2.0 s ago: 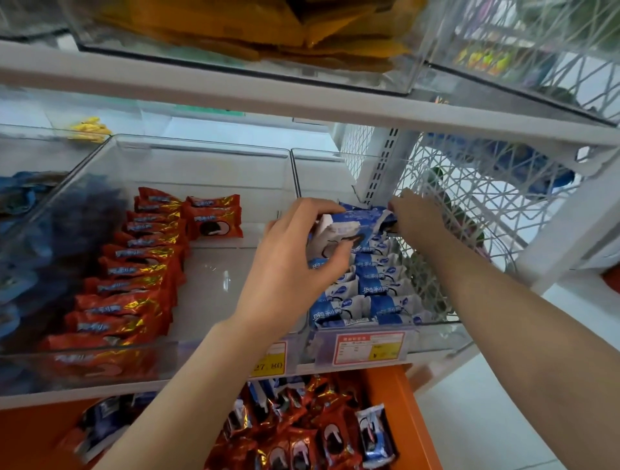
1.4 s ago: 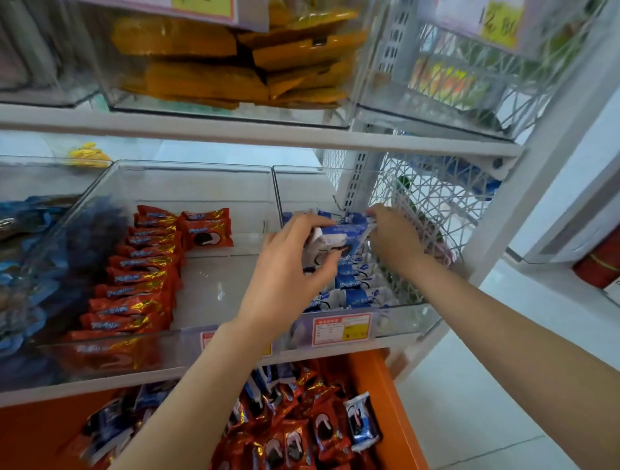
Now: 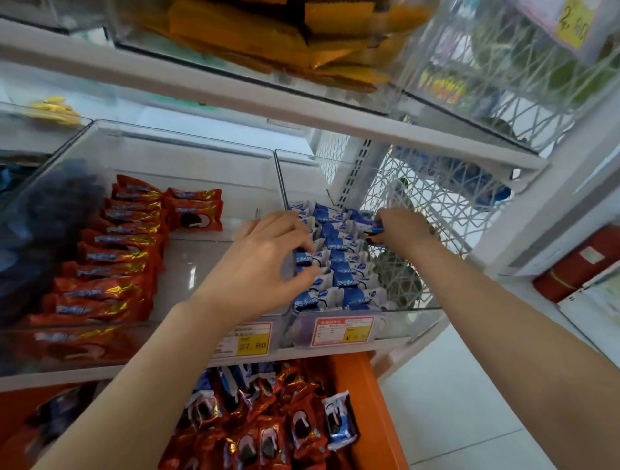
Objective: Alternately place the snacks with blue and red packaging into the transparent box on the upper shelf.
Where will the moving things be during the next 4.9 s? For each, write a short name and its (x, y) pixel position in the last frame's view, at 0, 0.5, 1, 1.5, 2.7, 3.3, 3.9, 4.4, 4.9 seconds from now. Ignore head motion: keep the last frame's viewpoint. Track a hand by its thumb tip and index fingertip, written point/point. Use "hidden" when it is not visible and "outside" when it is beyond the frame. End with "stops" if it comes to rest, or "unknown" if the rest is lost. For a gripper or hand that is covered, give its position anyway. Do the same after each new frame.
red cookie packet: (270, 443) (270, 443) (270, 443) (270, 443) (270, 443) (270, 443) (281, 446) (289, 438) (305, 449)
red cookie packet: (245, 449) (245, 449) (245, 449) (245, 449) (245, 449) (245, 449) (255, 448) (246, 438) (266, 460)
left hand: (320, 266)/(313, 253) (321, 266)/(315, 253) (322, 265)/(314, 253) (321, 267)/(307, 254) outside/(207, 436) (232, 463)/(236, 417) (255, 448)/(250, 431) (250, 433)/(241, 424) (283, 444)/(263, 414)
right hand: (370, 236)/(380, 227) (368, 232)/(366, 220) (369, 231)/(371, 216) (378, 262)/(368, 242) (320, 422)/(307, 392) (280, 429)/(273, 400) (274, 455)/(281, 429) (280, 447)/(290, 412) outside/(301, 435)

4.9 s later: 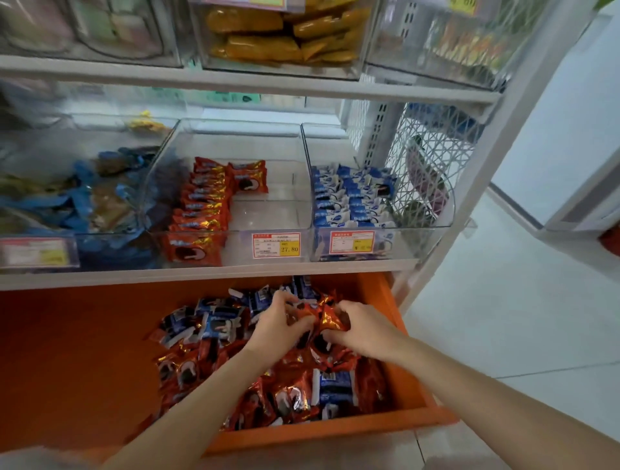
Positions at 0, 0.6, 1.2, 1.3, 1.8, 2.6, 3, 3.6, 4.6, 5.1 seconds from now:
red cookie packet: (330, 322) (335, 317) (317, 289) (311, 286) (245, 194) (246, 185) (248, 186) (245, 184) (229, 178) (229, 178)
red cookie packet: (302, 318) (296, 307) (230, 247) (222, 234) (181, 199) (154, 190) (157, 191) (157, 187) (210, 198) (252, 191)
left hand: (314, 314)/(300, 298) (301, 320)/(294, 290) (239, 253)/(223, 229) (232, 239)/(215, 216) (195, 203)/(178, 184) (167, 195)/(152, 178) (168, 196)/(154, 177) (169, 192)/(154, 174) (196, 216)/(189, 196) (201, 228)/(199, 235)
right hand: (316, 330)/(328, 316) (323, 317)/(338, 318) (317, 291)/(322, 280) (311, 289)/(316, 276) (248, 204)/(251, 184) (249, 190)/(254, 183) (251, 189)/(255, 172) (250, 186)/(253, 167) (216, 201)/(219, 189) (248, 193)/(262, 183)

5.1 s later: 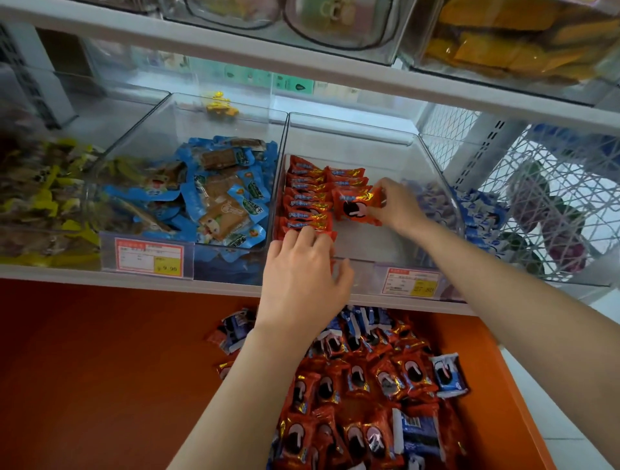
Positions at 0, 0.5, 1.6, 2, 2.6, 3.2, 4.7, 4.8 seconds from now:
blue and white cookie packet: hidden hidden hidden hidden hidden (384, 319) (377, 344) (376, 346)
blue and white cookie packet: (288, 340) (288, 340) (288, 340) (288, 340) (288, 340) (288, 340) (290, 375) (290, 374)
left hand: (340, 256)/(327, 260) (343, 254)/(329, 263) (343, 256)/(332, 266) (355, 271)/(340, 269) (357, 358)/(364, 329) (314, 368)/(310, 333) (291, 382)/(293, 348) (294, 384)/(290, 348)
right hand: (355, 207)/(370, 197) (358, 205)/(356, 196) (347, 200)/(344, 177) (389, 270)/(375, 258) (426, 342)/(413, 317) (403, 351)/(406, 317) (377, 358)/(380, 333) (374, 362)/(379, 337)

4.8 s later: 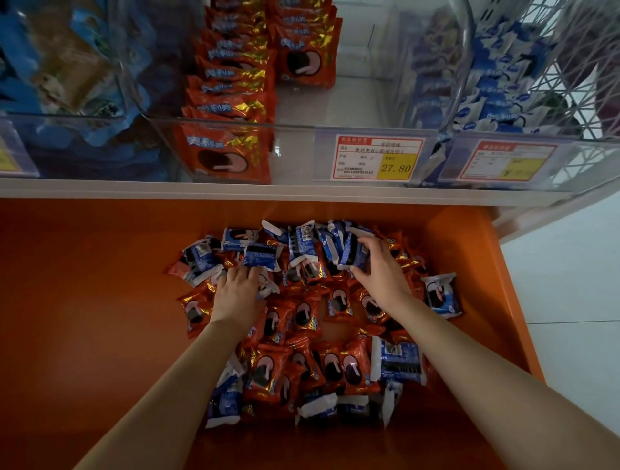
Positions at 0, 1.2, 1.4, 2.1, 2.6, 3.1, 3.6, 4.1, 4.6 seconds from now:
blue and white cookie packet: (355, 249) (459, 293) (481, 298) (490, 325) (546, 265) outside (593, 46) (534, 56) (528, 57)
blue and white cookie packet: (262, 282) (379, 270) (402, 279) (394, 225) (429, 236) (436, 134) (397, 62) (371, 42) (377, 52)
left hand: (264, 292)/(259, 257) (406, 296)/(376, 213) (436, 299)/(427, 226) (452, 232)/(403, 193) (462, 219)/(427, 191) (465, 118)/(417, 68) (409, 52)/(373, 4) (389, 38)/(343, 1) (396, 53)/(359, 11)
right hand: (352, 265)/(359, 239) (436, 286)/(421, 268) (460, 288)/(450, 270) (462, 295)/(461, 271) (492, 263)/(521, 218) (619, 154)/outside (600, 68)/(615, 37) (535, 74)/(546, 59) (528, 75)/(534, 52)

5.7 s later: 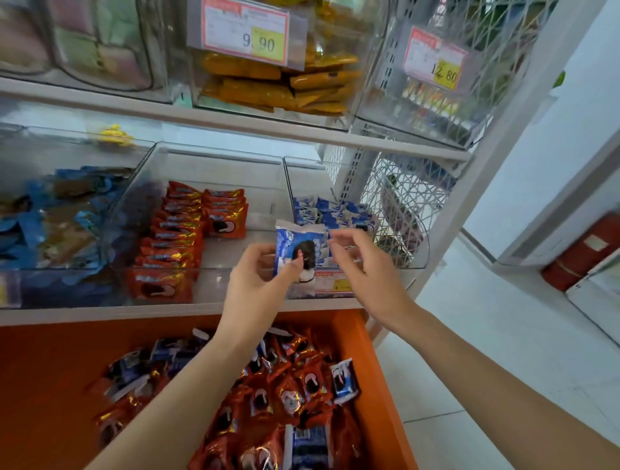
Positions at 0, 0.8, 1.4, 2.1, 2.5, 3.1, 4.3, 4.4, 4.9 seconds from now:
blue and white cookie packet: (300, 252) (324, 300) (396, 258) (376, 227) (366, 227) (363, 229) (365, 236) stops
left hand: (300, 253)/(290, 242) (309, 269)/(314, 281) (318, 304)/(323, 268) (323, 301)/(318, 266) (325, 299)/(320, 259) (319, 296)/(318, 261) (283, 340)/(294, 308) (269, 360)/(280, 334) (229, 441)/(235, 408)
right hand: (330, 245)/(325, 233) (325, 313)/(328, 280) (395, 267)/(405, 250) (383, 232)/(387, 217) (378, 234)/(374, 222) (373, 232)/(370, 226) (360, 316)/(349, 294) (347, 337)/(337, 325) (304, 409)/(295, 378)

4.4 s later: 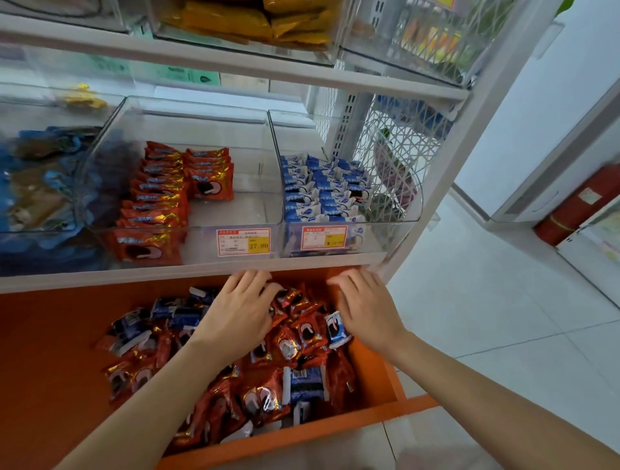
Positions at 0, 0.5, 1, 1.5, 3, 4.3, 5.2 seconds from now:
blue and white cookie packet: (305, 384) (305, 384) (298, 388) (262, 325) (258, 327) (308, 288) (299, 262)
blue and white cookie packet: (187, 318) (187, 318) (187, 318) (187, 318) (193, 326) (248, 288) (226, 261)
left hand: (262, 317)/(272, 292) (228, 393)/(233, 364) (234, 358)/(236, 329) (204, 343)/(201, 316) (195, 340)/(204, 323) (250, 279)/(239, 254) (234, 264)/(218, 235)
right hand: (340, 292)/(330, 281) (301, 361)/(291, 335) (296, 398)/(283, 363) (258, 335)/(261, 305) (252, 336)/(261, 306) (294, 287)/(304, 263) (299, 257)/(294, 255)

